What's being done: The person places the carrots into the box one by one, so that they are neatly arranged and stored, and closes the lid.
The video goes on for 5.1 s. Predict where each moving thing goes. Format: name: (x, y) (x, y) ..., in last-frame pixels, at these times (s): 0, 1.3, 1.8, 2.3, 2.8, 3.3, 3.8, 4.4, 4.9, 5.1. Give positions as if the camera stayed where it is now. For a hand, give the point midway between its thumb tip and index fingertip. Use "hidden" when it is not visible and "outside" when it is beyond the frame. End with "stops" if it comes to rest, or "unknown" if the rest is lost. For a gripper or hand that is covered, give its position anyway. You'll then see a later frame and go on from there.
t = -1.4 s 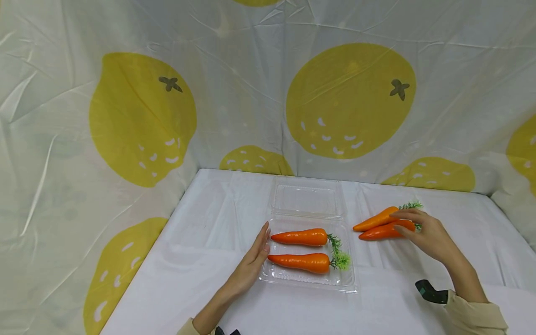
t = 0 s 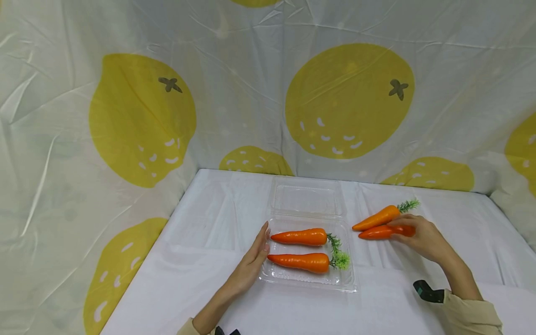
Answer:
dark orange toy carrot: (389, 232) (391, 237) (390, 234) (389, 231) (386, 229) (384, 229) (382, 227) (375, 229) (372, 230) (368, 232)
right hand: (384, 233) (388, 241) (387, 237) (385, 234) (383, 232) (381, 231) (379, 230) (371, 232) (367, 232) (364, 232)

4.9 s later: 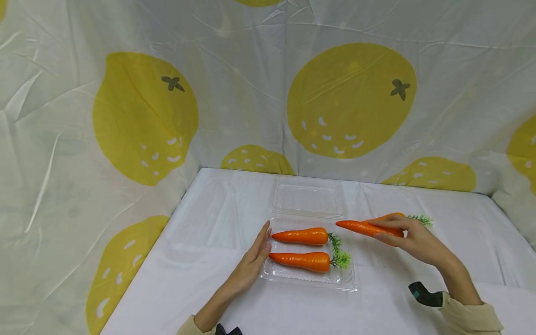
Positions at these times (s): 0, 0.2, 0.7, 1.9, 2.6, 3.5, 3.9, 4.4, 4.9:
dark orange toy carrot: (373, 230) (369, 231) (369, 231) (354, 238) (351, 238) (347, 238) (344, 238) (341, 238) (339, 239)
right hand: (368, 231) (365, 232) (364, 233) (349, 239) (345, 240) (341, 241) (339, 240) (336, 240) (334, 239)

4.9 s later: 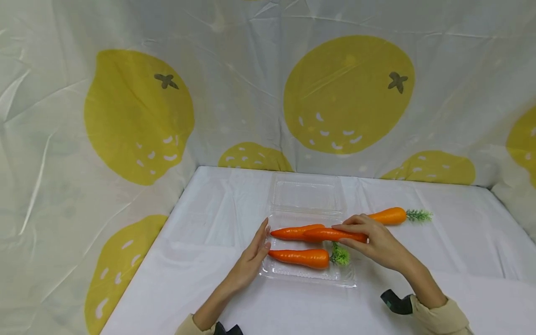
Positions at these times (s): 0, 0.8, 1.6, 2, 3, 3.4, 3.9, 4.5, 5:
dark orange toy carrot: (338, 235) (334, 237) (322, 241) (316, 244) (303, 248) stops
right hand: (333, 236) (329, 239) (318, 243) (312, 244) (297, 250) (296, 250) (300, 250) (296, 251) (299, 244)

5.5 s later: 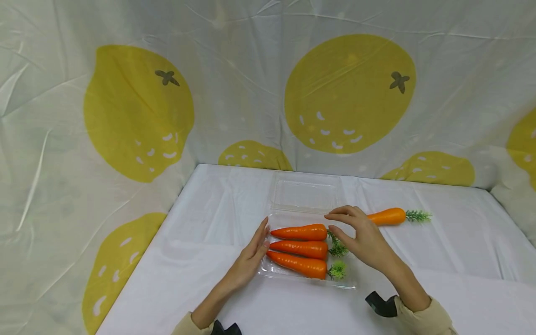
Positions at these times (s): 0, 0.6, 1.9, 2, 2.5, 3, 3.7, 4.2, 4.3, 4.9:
right hand: (322, 225) (339, 218) (371, 213) (373, 214) (378, 215) (376, 215) (374, 218) stops

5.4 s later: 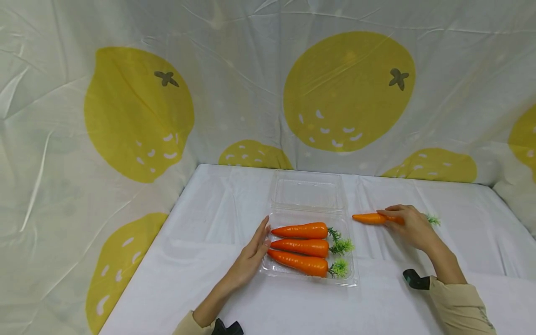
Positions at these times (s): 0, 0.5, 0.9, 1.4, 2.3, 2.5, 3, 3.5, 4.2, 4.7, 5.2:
light orange toy carrot: (380, 219) (381, 218) (382, 217) (381, 216) (381, 208) (382, 206) (377, 203) (368, 207) (355, 213) stops
right hand: (377, 219) (378, 219) (379, 219) (378, 219) (378, 211) (379, 208) (374, 206) (364, 209) (351, 216) stops

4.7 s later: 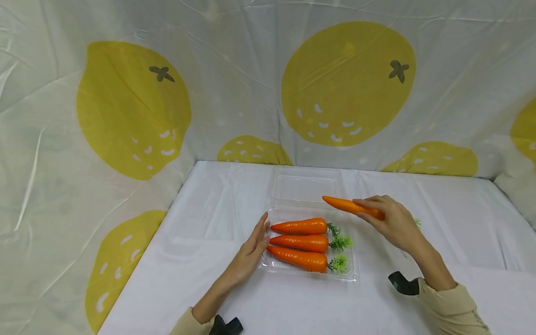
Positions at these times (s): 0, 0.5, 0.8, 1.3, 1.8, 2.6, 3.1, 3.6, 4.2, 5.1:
light orange toy carrot: (355, 207) (351, 209) (346, 212) (335, 215) (327, 218) (318, 225) (313, 228) (309, 231) (307, 230) (303, 229)
right hand: (353, 211) (349, 212) (344, 215) (331, 218) (324, 220) (316, 227) (311, 232) (306, 233) (313, 228) (306, 230)

